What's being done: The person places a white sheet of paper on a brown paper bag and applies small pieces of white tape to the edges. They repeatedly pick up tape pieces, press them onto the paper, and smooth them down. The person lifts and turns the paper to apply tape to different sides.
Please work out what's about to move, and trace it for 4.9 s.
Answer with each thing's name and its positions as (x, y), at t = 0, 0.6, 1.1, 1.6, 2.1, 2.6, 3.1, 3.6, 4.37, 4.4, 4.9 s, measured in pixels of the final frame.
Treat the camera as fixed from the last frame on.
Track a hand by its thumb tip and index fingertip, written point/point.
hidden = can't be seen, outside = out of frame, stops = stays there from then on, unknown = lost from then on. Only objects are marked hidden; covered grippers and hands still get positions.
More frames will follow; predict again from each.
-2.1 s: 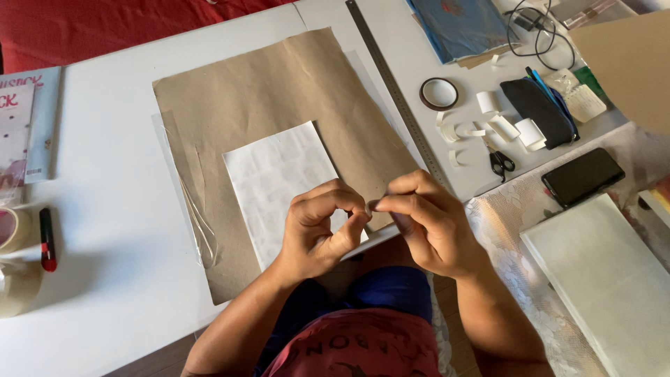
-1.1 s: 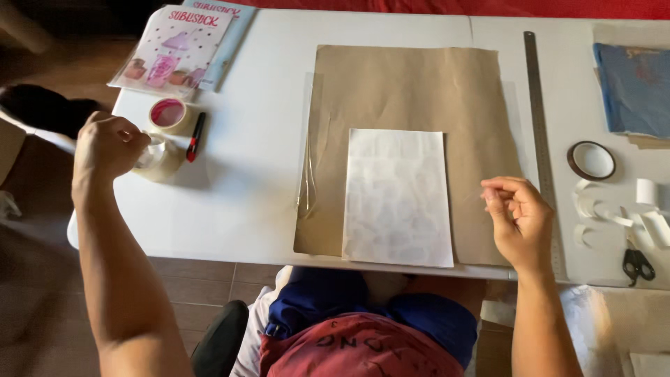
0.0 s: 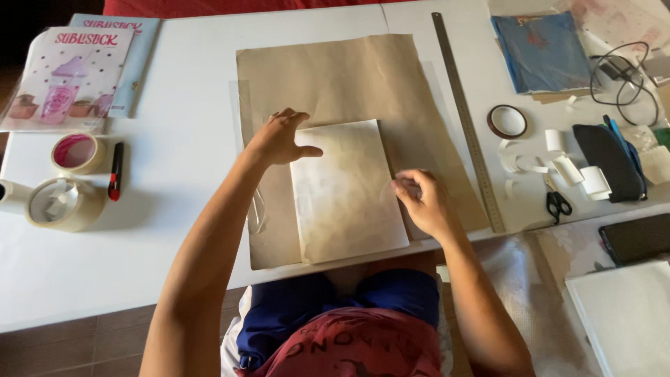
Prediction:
white paper sheets with faint print: (345, 191) (349, 215) (356, 218) (379, 180) (360, 160) (376, 158) (382, 163) (384, 168) (380, 177) (381, 179) (393, 188)
small white tape piece: (390, 188) (402, 281) (386, 288) (425, 232) (471, 168) (471, 164) (478, 169) (482, 173) (479, 174) (481, 176) (481, 180)
left hand: (321, 154)/(305, 118) (340, 178)/(328, 144) (341, 177)/(324, 148) (317, 164)/(320, 159) (282, 166)/(282, 157) (302, 177)/(302, 170) (315, 187)/(313, 183) (318, 192)/(313, 186) (292, 151)/(298, 161) (295, 152)/(300, 161) (317, 161)/(322, 161)
right hand: (393, 187)/(398, 179) (409, 274)/(416, 281) (396, 279)/(388, 259) (462, 210)/(451, 182) (488, 170)/(486, 160) (479, 167)/(474, 157) (487, 175)/(479, 163) (464, 176)/(478, 167) (466, 179)/(479, 167) (466, 180)/(479, 168) (472, 186)/(482, 175)

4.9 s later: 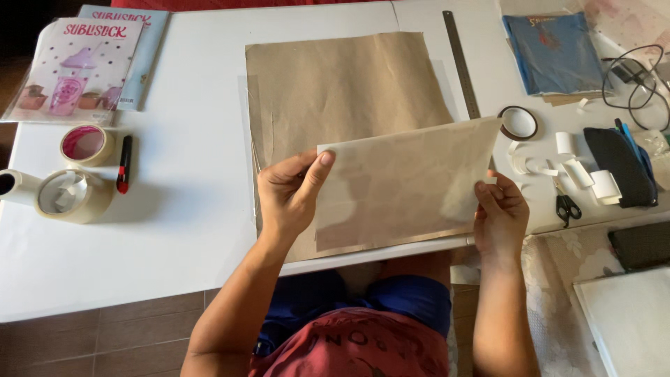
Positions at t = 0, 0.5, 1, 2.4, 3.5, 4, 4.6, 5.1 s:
white paper sheets with faint print: (403, 186) (409, 187) (398, 189) (419, 166) (435, 164) (433, 169) (418, 172) (421, 172)
small white tape piece: (490, 180) (497, 184) (498, 185) (514, 154) (537, 156) (541, 157) (516, 161) (512, 165)
left hand: (329, 157)/(333, 157) (337, 155)/(338, 155) (330, 150)/(336, 157) (350, 187)/(353, 174) (354, 180)/(345, 200) (352, 196)/(353, 198) (355, 183)/(363, 196) (347, 188)/(353, 200)
right hand: (480, 186)/(491, 175) (485, 191)/(497, 177) (486, 191)/(499, 179) (503, 158)/(513, 150) (524, 162)/(536, 149) (525, 163)/(537, 150) (505, 164)/(519, 160) (517, 166)/(523, 160)

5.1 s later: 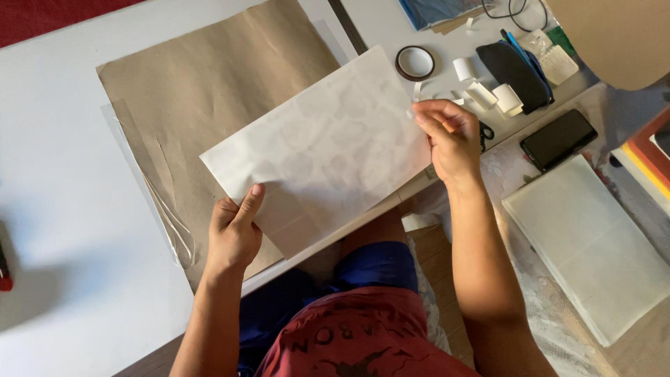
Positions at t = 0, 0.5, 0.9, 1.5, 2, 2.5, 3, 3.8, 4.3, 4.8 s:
white paper sheets with faint print: (322, 153) (311, 150) (300, 139) (284, 164) (278, 188) stops
small white tape piece: hidden hidden hidden hidden (423, 101) (423, 92) (407, 105) (369, 176) (386, 119) (364, 124)
left hand: (259, 193)/(271, 203) (247, 173)/(248, 196) (216, 162)/(215, 187) (201, 168)/(197, 175) (207, 202)/(187, 195) (227, 183)/(202, 178) (351, 178)/(348, 168) (366, 180)/(370, 180) (181, 180)/(187, 176) outside
right hand: (415, 113)/(419, 105) (405, 131)/(414, 119) (395, 131)/(402, 121) (369, 145)/(371, 126) (432, 107)/(427, 95) (424, 95)/(424, 89) (412, 105)/(413, 112) (373, 189)/(375, 175) (404, 117)/(400, 110) (373, 119)/(366, 117)

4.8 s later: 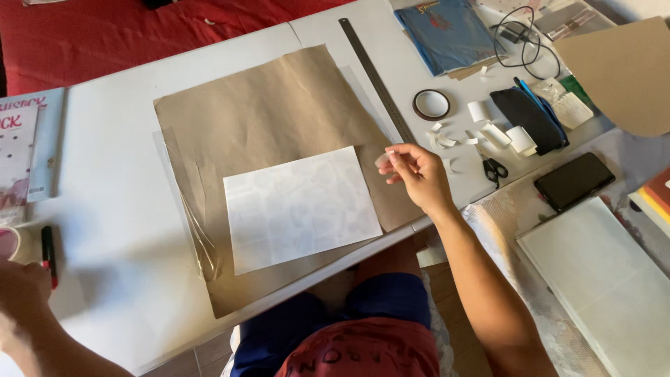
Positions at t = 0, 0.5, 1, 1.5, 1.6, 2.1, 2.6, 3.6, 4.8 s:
white paper sheets with faint print: (301, 208) (301, 208) (311, 221) (312, 228) (313, 227) (317, 220) (325, 214) (332, 212) (320, 206)
small white tape piece: (383, 159) (363, 152) (385, 254) (404, 197) (413, 159) (353, 157) (359, 162) (358, 170) hidden
left hand: (32, 267)/(18, 252) (283, 183)/(272, 158) (318, 211)/(302, 172) (316, 197)/(312, 178) (317, 193)/(316, 178) (331, 177)/(332, 172) (339, 175)/(342, 171) (348, 178)/(344, 174) (328, 162)/(328, 160)
right hand: (391, 156)/(385, 154) (373, 150)/(370, 142) (390, 240)/(395, 251) (414, 199)/(415, 194) (421, 163)/(424, 157) (359, 150)/(350, 147) (369, 162)/(356, 160) (368, 170)/(353, 163) (410, 108)/(412, 92)

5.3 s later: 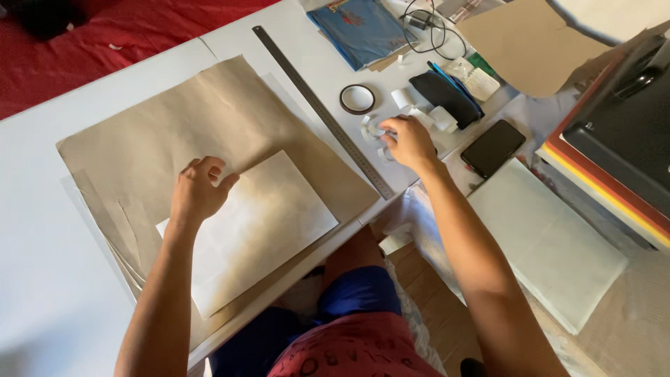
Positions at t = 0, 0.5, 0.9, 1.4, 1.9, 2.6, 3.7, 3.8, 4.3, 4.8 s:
small white tape piece: (373, 128) (379, 125) (347, 139) (313, 190) (283, 195) (271, 177) (286, 163) (286, 161) (317, 171) (350, 191)
left hand: (233, 178)/(225, 168) (262, 193)/(255, 180) (305, 190)/(302, 177) (306, 193)/(313, 197) (282, 201)/(289, 207) (97, 281)/(104, 278) (150, 255)/(141, 245) (172, 243)/(165, 231) (242, 203)/(221, 178) (268, 185)/(258, 169)
right hand: (385, 136)/(381, 127) (388, 125)/(382, 113) (358, 147)/(355, 133) (330, 194)/(321, 194) (290, 205)/(285, 196) (276, 167)/(264, 174) (287, 154)/(285, 155) (290, 155)/(287, 156) (326, 177)/(316, 164) (352, 198)/(344, 184)

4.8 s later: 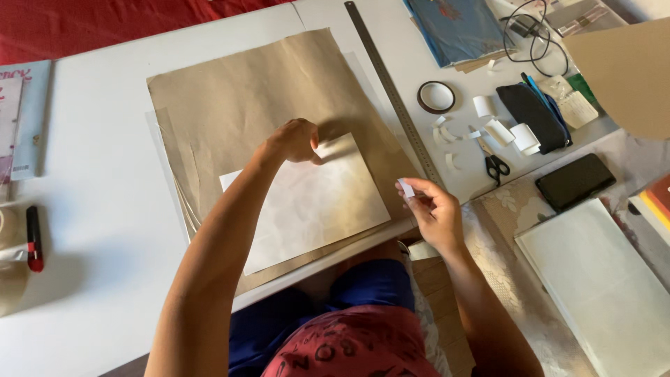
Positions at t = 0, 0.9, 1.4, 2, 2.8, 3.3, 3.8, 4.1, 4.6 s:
white paper sheets with faint print: (306, 204) (306, 167) (303, 133) (314, 131) (322, 137) (325, 143) stops
small white tape piece: (407, 190) (421, 165) (389, 117) (398, 118) (412, 127) (410, 126) (401, 136) (404, 136) (408, 136)
left hand: (322, 164)/(316, 146) (298, 135)/(300, 120) (259, 114)/(253, 102) (261, 130)/(256, 123) (270, 145)/(264, 135) (276, 158)/(270, 146) (276, 161)/(269, 151) stops
right hand: (407, 197)/(403, 181) (422, 165)/(420, 155) (380, 121)/(380, 122) (390, 121)/(389, 130) (396, 141)/(399, 124) (401, 133)/(414, 123) (400, 140)/(412, 134) (408, 144)/(417, 135) (419, 132)/(408, 143)

